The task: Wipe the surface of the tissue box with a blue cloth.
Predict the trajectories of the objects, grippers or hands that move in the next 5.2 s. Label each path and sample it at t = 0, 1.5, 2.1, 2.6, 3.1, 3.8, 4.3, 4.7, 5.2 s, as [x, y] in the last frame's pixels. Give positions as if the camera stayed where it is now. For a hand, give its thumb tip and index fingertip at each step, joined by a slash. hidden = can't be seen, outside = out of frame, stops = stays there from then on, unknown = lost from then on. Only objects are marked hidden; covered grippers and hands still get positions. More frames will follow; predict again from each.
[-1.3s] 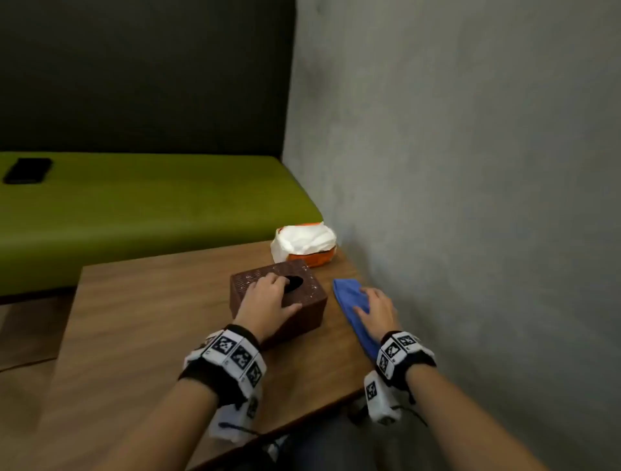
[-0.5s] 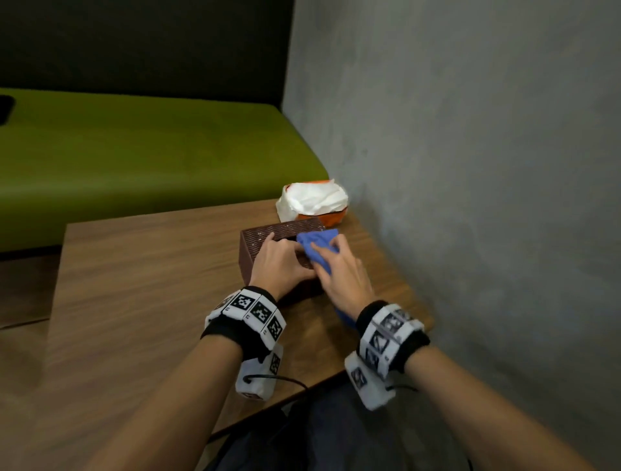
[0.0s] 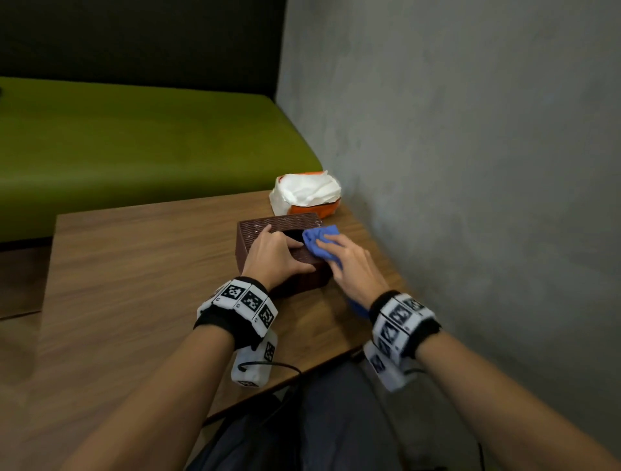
brown woven tissue box: [281, 250] [306, 252] [307, 255] [305, 247] [304, 249] [307, 244] [311, 251] [313, 255] [313, 257]
blue cloth: [323, 245] [347, 250] [376, 296] [339, 262] [336, 244] [336, 242] [338, 249] [338, 262] [348, 241]
left hand: [317, 261]/[303, 241] [335, 278]/[328, 257] [332, 283]/[327, 255] [339, 280]/[335, 260] [338, 283]/[336, 266] [338, 274]/[329, 241] [330, 280]/[327, 248] [330, 283]/[330, 248] [327, 282]/[323, 246]
right hand: [330, 257]/[317, 239] [358, 265]/[344, 247] [373, 300]/[355, 288] [330, 281]/[317, 259] [340, 258]/[328, 237] [344, 253]/[331, 233] [346, 271]/[329, 255] [347, 275]/[331, 260] [359, 252]/[345, 239]

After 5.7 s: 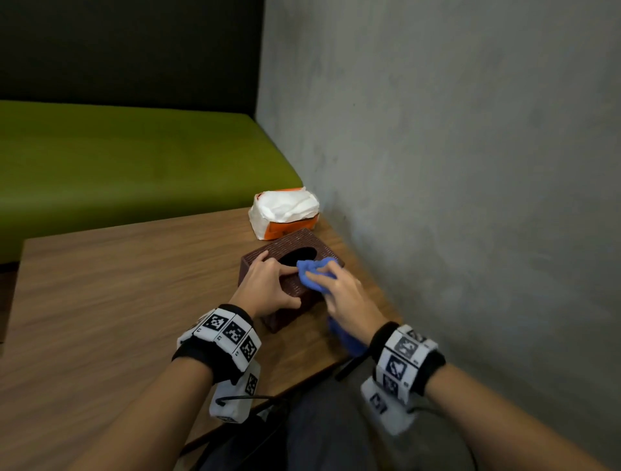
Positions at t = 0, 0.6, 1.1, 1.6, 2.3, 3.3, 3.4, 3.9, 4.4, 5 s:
brown woven tissue box: [290, 271] [291, 273] [287, 272] [291, 275] [289, 274] [277, 270] [280, 270] [282, 273] [283, 274] [284, 278]
blue cloth: [316, 276] [316, 278] [327, 287] [328, 278] [327, 283] [316, 263] [313, 277] [326, 256] [325, 267] [320, 251]
left hand: [302, 298]/[304, 263] [300, 299]/[305, 266] [332, 304]/[314, 282] [319, 305]/[319, 281] [311, 306]/[312, 284] [304, 291]/[302, 262] [305, 290]/[305, 263] [305, 293]/[299, 260] [303, 295]/[299, 261] [304, 298]/[303, 263]
right hand: [328, 292]/[310, 277] [318, 291]/[303, 272] [332, 300]/[317, 279] [344, 293]/[324, 274] [343, 295]/[322, 276] [325, 278]/[311, 263] [326, 288]/[311, 269] [336, 261]/[323, 246] [335, 277]/[323, 263] [332, 257]/[320, 244]

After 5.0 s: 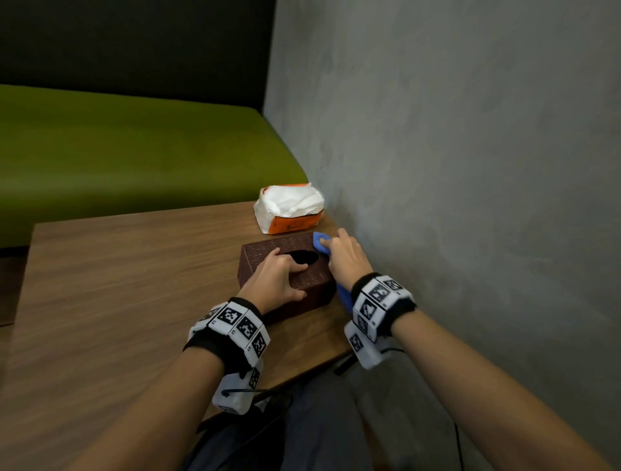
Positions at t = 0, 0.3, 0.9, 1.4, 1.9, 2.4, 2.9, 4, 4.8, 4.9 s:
brown woven tissue box: [287, 272] [294, 268] [296, 265] [298, 268] [288, 269] [300, 269] [286, 258] [301, 268] [309, 268] [308, 269]
blue cloth: [324, 247] [357, 290] [311, 233] [315, 235] [285, 232] [314, 229] [365, 295] [327, 233] [328, 233] [314, 236]
left hand: [307, 293]/[307, 258] [281, 279]/[293, 249] [310, 298]/[307, 269] [311, 300]/[306, 273] [311, 293]/[310, 270] [308, 301]/[304, 277] [327, 313]/[307, 251] [314, 287]/[289, 235] [309, 285]/[286, 232] [314, 285]/[287, 239]
right hand: [335, 254]/[324, 240] [353, 270]/[334, 259] [322, 247]/[310, 234] [328, 242]/[319, 232] [291, 245]/[278, 232] [327, 240]/[309, 226] [363, 273]/[347, 258] [331, 244]/[317, 225] [337, 246]/[322, 237] [313, 253]/[299, 235]

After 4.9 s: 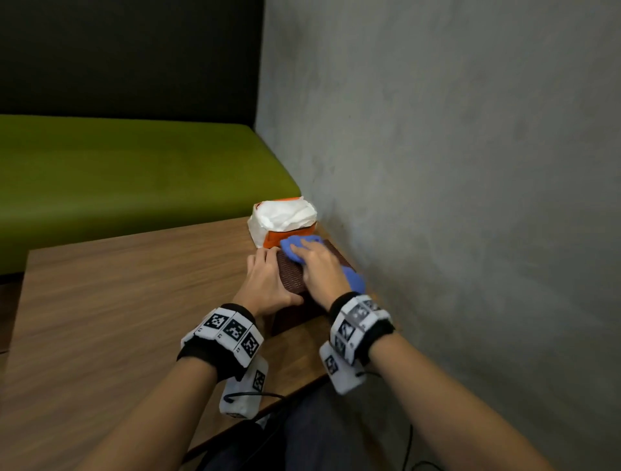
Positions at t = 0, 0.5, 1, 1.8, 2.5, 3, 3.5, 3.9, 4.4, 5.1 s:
brown woven tissue box: [302, 283] [302, 281] [297, 285] [289, 288] [303, 270] [302, 280] [304, 278] [302, 277] [299, 280] [305, 276]
blue cloth: [307, 250] [293, 274] [317, 264] [318, 271] [328, 255] [320, 263] [324, 236] [321, 233] [302, 236] [347, 279]
left hand: [309, 298]/[280, 254] [304, 297]/[274, 251] [296, 304]/[274, 250] [278, 309]/[265, 248] [323, 287]/[283, 232] [315, 279]/[295, 234] [321, 281]/[289, 234] [320, 280]/[287, 231] [319, 279]/[289, 236] [319, 285]/[287, 233]
right hand: [307, 266]/[292, 250] [301, 294]/[283, 278] [330, 279]/[311, 267] [316, 284]/[313, 269] [313, 230]/[312, 227] [309, 253]/[300, 236] [321, 236]/[315, 232] [322, 235]/[315, 230] [300, 244]/[292, 234] [336, 246]/[326, 237]

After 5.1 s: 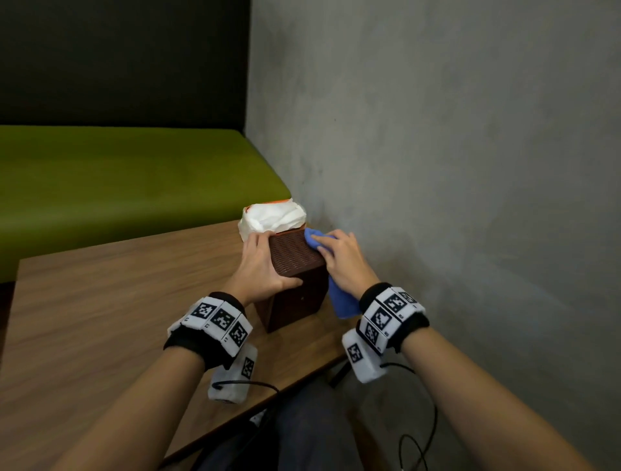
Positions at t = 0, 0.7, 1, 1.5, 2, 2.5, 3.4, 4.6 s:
brown woven tissue box: [293, 275] [304, 265] [299, 283] [288, 282] [293, 280] [295, 284] [293, 283] [284, 273]
blue cloth: [334, 277] [330, 269] [306, 281] [313, 265] [313, 246] [287, 258] [284, 281] [313, 258]
left hand: [306, 283]/[274, 235] [311, 270]/[270, 220] [299, 296]/[270, 250] [290, 295]/[267, 247] [295, 295]/[271, 247] [296, 297]/[270, 252] [285, 297]/[265, 250] [302, 285]/[259, 229]
right hand: [322, 246]/[313, 237] [319, 232]/[311, 219] [299, 264]/[292, 251] [310, 264]/[297, 252] [314, 249]/[305, 244] [290, 264]/[279, 254] [283, 278]/[271, 266] [311, 240]/[301, 225]

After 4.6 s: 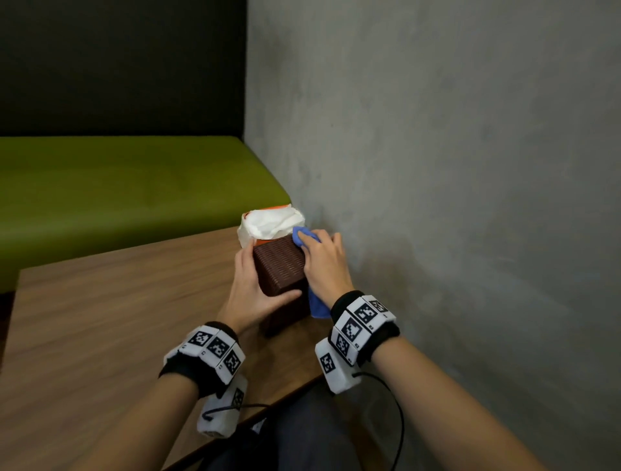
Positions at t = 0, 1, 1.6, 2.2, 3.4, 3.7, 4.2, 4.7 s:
brown woven tissue box: [282, 280] [286, 278] [275, 307] [273, 303] [275, 300] [281, 296] [283, 296] [288, 295]
blue cloth: [311, 264] [321, 284] [309, 319] [294, 269] [292, 256] [301, 259] [303, 294] [322, 286]
left hand: [299, 292]/[257, 236] [294, 288]/[256, 241] [263, 267]/[250, 288] [292, 317]/[246, 280] [292, 320]/[255, 269] [290, 321]/[257, 266] [292, 322]/[254, 266] [289, 320]/[261, 265]
right hand: [309, 246]/[299, 231] [318, 253]/[307, 242] [305, 277]/[297, 265] [291, 278]/[285, 262] [290, 262]/[280, 252] [308, 267]/[296, 253] [310, 303]/[290, 281] [322, 278]/[310, 264]

